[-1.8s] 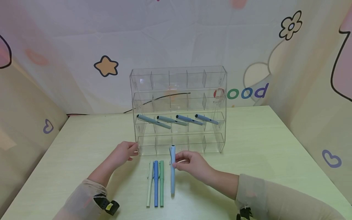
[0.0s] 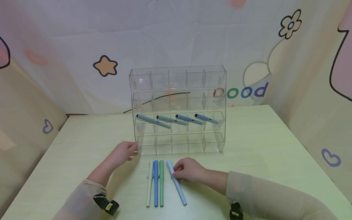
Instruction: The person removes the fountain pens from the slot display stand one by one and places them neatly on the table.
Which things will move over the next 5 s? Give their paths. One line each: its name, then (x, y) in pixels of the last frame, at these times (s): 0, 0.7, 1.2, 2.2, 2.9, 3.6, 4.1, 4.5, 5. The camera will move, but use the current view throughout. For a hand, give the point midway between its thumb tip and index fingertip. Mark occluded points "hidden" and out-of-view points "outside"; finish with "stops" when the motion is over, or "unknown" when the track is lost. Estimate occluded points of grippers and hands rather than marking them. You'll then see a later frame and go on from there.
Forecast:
light blue fountain pen: (177, 183) (174, 183) (169, 182) stops
slate blue fountain pen: (206, 119) (206, 119) (206, 119) (206, 119) (206, 118) (208, 116) (210, 107) (214, 108) (215, 114)
right hand: (175, 170) (174, 167) (171, 166) (184, 148) (206, 118) (204, 115) (209, 107) (213, 107) (214, 112)

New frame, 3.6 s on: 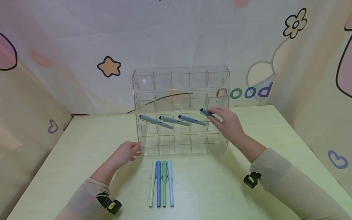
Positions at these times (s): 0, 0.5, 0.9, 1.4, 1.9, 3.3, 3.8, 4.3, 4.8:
slate blue fountain pen: (211, 116) (213, 108) (217, 108) (218, 114) (214, 128) (195, 155) (192, 162) (186, 170) (184, 176)
right hand: (207, 115) (212, 108) (216, 107) (217, 112) (214, 123) (196, 144) (192, 149) (187, 155) (183, 161)

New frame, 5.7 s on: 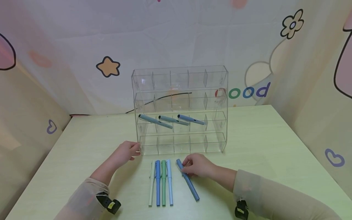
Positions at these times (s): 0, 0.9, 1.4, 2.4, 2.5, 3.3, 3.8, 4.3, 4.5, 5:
slate blue fountain pen: (188, 180) (177, 182) stops
blue fountain pen: (191, 120) (191, 120) (191, 120) (191, 120) (191, 120) (190, 120) (191, 117) (192, 114) (193, 121) (196, 137)
right hand: (183, 165) (178, 163) (177, 162) (188, 139) (190, 136) (186, 119) (187, 115) (191, 113) (192, 117) (195, 128)

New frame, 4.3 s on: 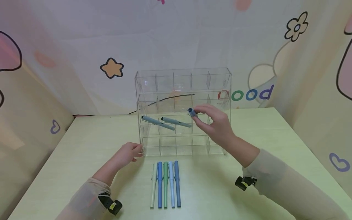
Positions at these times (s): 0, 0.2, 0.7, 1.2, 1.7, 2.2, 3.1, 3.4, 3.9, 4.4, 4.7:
blue fountain pen: (195, 116) (195, 123) (199, 139) (195, 159) (194, 171) (200, 180) (200, 180) (195, 183) (188, 183) (184, 183) (184, 183)
right hand: (194, 115) (195, 119) (198, 129) (194, 145) (192, 155) (192, 165) (192, 164) (190, 162) (186, 162) (183, 162) (183, 162)

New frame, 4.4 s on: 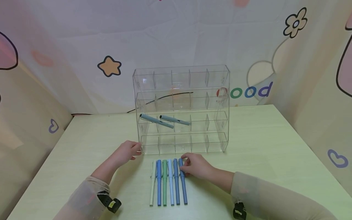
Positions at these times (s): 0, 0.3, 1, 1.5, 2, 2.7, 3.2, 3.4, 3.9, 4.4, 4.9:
gray-green fountain pen: (175, 120) (175, 120) (175, 120) (175, 120) (175, 120) (174, 120) (176, 113) (178, 113) (188, 129) (193, 152) (194, 174)
right hand: (182, 160) (182, 161) (182, 160) (183, 154) (177, 125) (172, 119) (175, 113) (178, 113) (189, 127) (193, 143) (193, 159)

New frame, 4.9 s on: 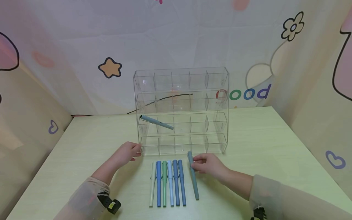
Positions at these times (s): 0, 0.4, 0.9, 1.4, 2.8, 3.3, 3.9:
gray-green fountain pen: (194, 175) (194, 182) (193, 182) (189, 182) stops
gray-teal fountain pen: (157, 122) (157, 122) (157, 122) (157, 122) (155, 121) (153, 119) (169, 118)
right hand: (193, 160) (190, 166) (189, 166) (188, 153) (155, 119) (152, 119) (172, 121)

